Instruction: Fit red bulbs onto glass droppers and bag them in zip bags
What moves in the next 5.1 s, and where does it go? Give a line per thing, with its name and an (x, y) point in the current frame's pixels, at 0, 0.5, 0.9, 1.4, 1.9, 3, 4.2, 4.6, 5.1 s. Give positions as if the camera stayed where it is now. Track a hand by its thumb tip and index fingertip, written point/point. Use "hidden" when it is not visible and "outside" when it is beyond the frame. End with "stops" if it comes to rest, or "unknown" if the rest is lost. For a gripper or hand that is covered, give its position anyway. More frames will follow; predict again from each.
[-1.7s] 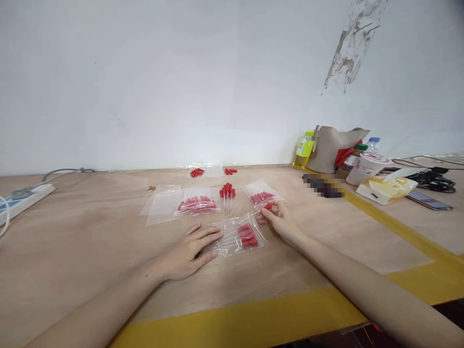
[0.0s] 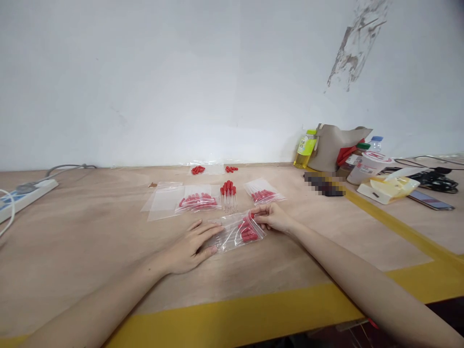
clear zip bag of droppers: (239, 231) (239, 231) (240, 232) (260, 186) (254, 192) hidden (255, 192) stops
clear zip bag: (165, 201) (165, 201) (165, 201) (165, 201) (165, 201) (163, 194) (236, 239) (237, 238) (235, 235)
glass dropper with red bulb: hidden hidden hidden hidden hidden (233, 191) (265, 215) (250, 231) (240, 234)
left hand: (217, 248)/(227, 229) (217, 248)/(227, 229) (216, 248)/(227, 230) (215, 243)/(222, 226) (208, 229)/(211, 217) (145, 195)/(148, 191) (218, 252)/(230, 237) (221, 252)/(229, 228) (220, 248)/(227, 229)
right hand: (251, 220)/(248, 215) (250, 216)/(250, 222) (248, 222)/(252, 220) (273, 180)/(270, 180) (260, 191)/(272, 187) (235, 179)/(235, 181) (270, 201)/(273, 204) (262, 232)/(263, 227) (254, 232)/(255, 228)

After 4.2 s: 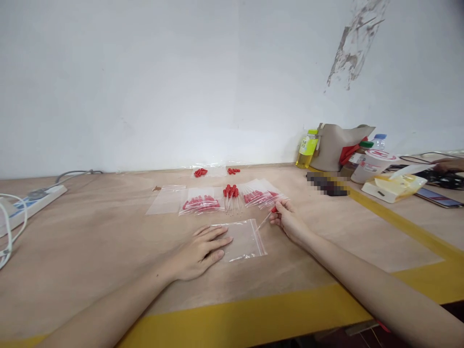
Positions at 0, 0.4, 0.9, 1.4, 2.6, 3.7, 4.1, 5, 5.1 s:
glass dropper with red bulb: (268, 217) (253, 232) (243, 235) stops
glass dropper with red bulb: hidden hidden hidden hidden (230, 197) (254, 223) (243, 229) (239, 233) (239, 233)
left hand: (222, 254)/(233, 239) (225, 254)/(232, 230) (224, 250)/(231, 231) (220, 252)/(229, 239) (218, 249)/(228, 235) (219, 248)/(227, 231) (220, 248)/(229, 230) (220, 248)/(228, 234) (219, 248)/(228, 234)
right hand: (273, 202)/(276, 205) (265, 233)/(266, 228) (257, 233)/(259, 230) (259, 218)/(258, 232) (233, 181)/(234, 186) (263, 220)/(266, 217) (253, 225)/(255, 223) (235, 191)/(235, 190) (235, 191)/(235, 193)

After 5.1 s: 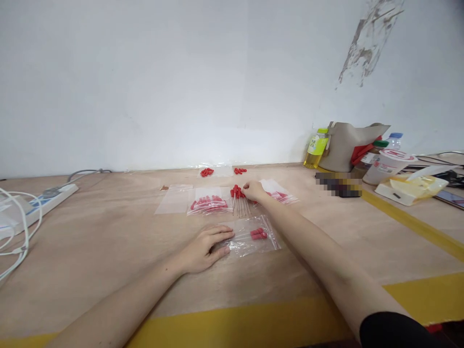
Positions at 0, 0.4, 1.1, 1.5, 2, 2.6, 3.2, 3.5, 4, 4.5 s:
glass dropper with red bulb: (245, 197) (256, 193) (286, 211) (282, 209) (277, 217) (262, 227) (247, 228) stops
glass dropper with red bulb: hidden hidden hidden hidden hidden hidden hidden hidden (246, 199) (281, 204)
right hand: (242, 191)/(243, 192) (262, 180)/(261, 178) (295, 193)/(299, 195) (290, 196)/(295, 199) (284, 202)/(289, 206) (269, 226)/(269, 223) (268, 220)/(269, 220) (262, 196)/(260, 198) (245, 193)/(246, 194) (288, 188)/(291, 188)

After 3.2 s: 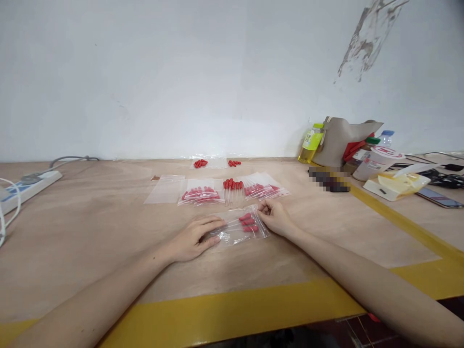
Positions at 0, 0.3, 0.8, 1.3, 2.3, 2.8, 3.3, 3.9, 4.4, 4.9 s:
glass dropper with red bulb: hidden hidden (238, 192) (272, 197) (255, 214) (241, 219) hidden hidden hidden hidden
glass dropper with red bulb: hidden hidden hidden hidden hidden hidden hidden (233, 195) (280, 192) (269, 206)
right hand: (259, 213)/(260, 213) (254, 189)/(252, 191) (237, 186)/(238, 187) (279, 182)/(283, 182) (257, 215)/(261, 212) (253, 216)/(252, 216) (253, 201)/(250, 203) (230, 188)/(231, 187) (281, 183)/(286, 182) (269, 200)/(275, 199)

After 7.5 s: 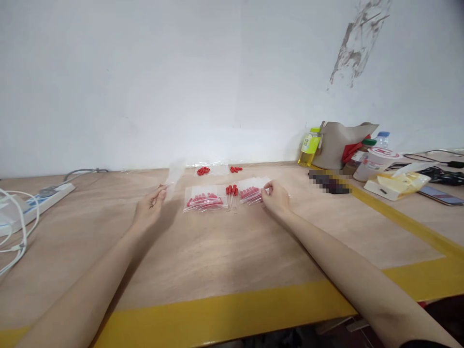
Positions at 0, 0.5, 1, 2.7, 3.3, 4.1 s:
clear zip bag: (173, 180) (237, 233) (236, 230) stops
glass dropper with red bulb: hidden (237, 196) hidden hidden (237, 230) (237, 230)
glass dropper with red bulb: hidden hidden hidden (236, 196) (236, 197) (272, 197)
left hand: (166, 193)/(169, 189) (220, 253)/(230, 233) (223, 248)/(234, 234) (227, 245)/(233, 221) (216, 237)/(228, 231) (218, 238)/(229, 232)
right hand: (263, 189)/(265, 187) (237, 187)/(236, 189) unknown

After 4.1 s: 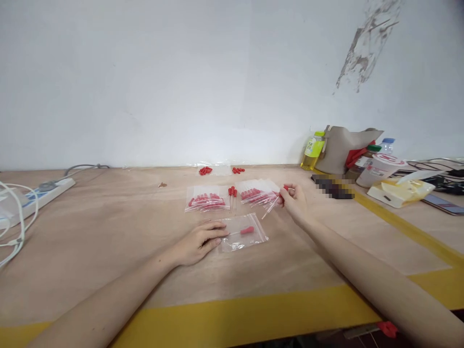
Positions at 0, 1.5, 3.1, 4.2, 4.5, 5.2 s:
glass dropper with red bulb: (276, 200) (240, 229) (240, 229) hidden hidden hidden
glass dropper with red bulb: (235, 198) (235, 198) (255, 218) (236, 223) stops
glass dropper with red bulb: hidden hidden (234, 199) (234, 199) (242, 191) (260, 211)
right hand: (279, 187)/(284, 185) (233, 188)/(235, 192) (259, 213)/(262, 215) (225, 183)/(226, 180) (238, 184)/(240, 177) (261, 210)/(268, 204)

